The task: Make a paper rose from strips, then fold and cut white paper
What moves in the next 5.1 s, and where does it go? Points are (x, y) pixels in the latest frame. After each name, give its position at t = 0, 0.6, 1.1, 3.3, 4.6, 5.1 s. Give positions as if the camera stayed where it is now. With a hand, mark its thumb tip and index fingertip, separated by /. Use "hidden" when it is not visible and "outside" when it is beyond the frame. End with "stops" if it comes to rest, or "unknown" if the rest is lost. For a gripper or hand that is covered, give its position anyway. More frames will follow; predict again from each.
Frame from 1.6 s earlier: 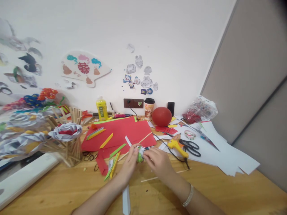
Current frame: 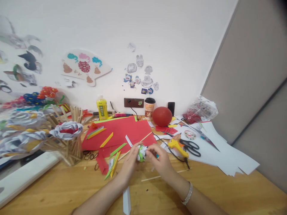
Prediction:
green and white paper rose: (142, 153) (142, 152) (143, 152) (143, 161) stops
left hand: (137, 146)/(142, 143) (140, 149)/(142, 142) (142, 150)/(142, 142) (143, 152)/(149, 153) (142, 156)/(148, 152) (143, 153)/(147, 154)

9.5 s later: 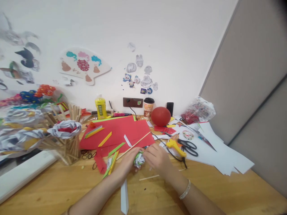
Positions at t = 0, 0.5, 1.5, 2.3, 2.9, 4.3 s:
right hand: (144, 155)/(144, 158) (142, 159)/(144, 155) (145, 154)/(145, 156) (146, 155)/(143, 154) (146, 155)/(143, 153) (142, 163)/(141, 164)

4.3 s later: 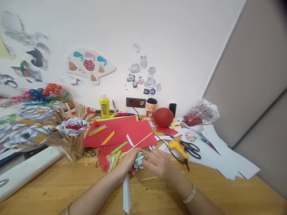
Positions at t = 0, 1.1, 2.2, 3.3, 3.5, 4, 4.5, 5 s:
green and white paper rose: (140, 161) (141, 161) (141, 162) (143, 157) (141, 153) (142, 154) stops
left hand: (141, 151)/(146, 154) (143, 151)/(146, 158) (144, 152)/(145, 161) (142, 149)/(147, 151) (139, 146)/(144, 144) (142, 147)/(144, 147) (142, 146)/(145, 150) (143, 146)/(145, 150)
right hand: (145, 163)/(143, 163) (144, 159)/(144, 162) (144, 160)/(143, 162) (152, 147)/(150, 150) (150, 152)/(148, 153) (149, 156)/(147, 157) (147, 155)/(146, 157) (146, 156)/(146, 159)

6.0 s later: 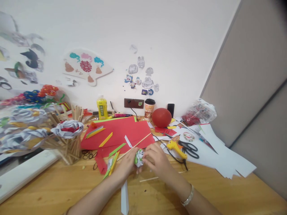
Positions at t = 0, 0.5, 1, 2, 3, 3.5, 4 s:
right hand: (143, 158)/(143, 160) (143, 159)/(144, 162) (144, 164)/(139, 164) (145, 160)/(143, 161) (144, 161)/(145, 165) stops

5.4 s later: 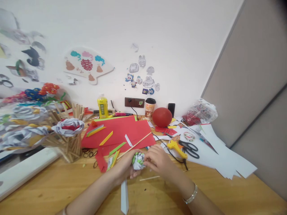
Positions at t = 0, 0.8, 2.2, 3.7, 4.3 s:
green and white paper rose: (139, 161) (139, 159) (141, 154) (137, 150) (138, 152)
left hand: (140, 151)/(144, 157) (139, 146)/(143, 155) (141, 147)/(144, 154) (137, 142)/(139, 153) (137, 144)/(141, 153)
right hand: (142, 162)/(145, 163) (147, 158)/(144, 157) (148, 156)/(147, 160) (149, 161)/(141, 156) (151, 160)/(142, 152)

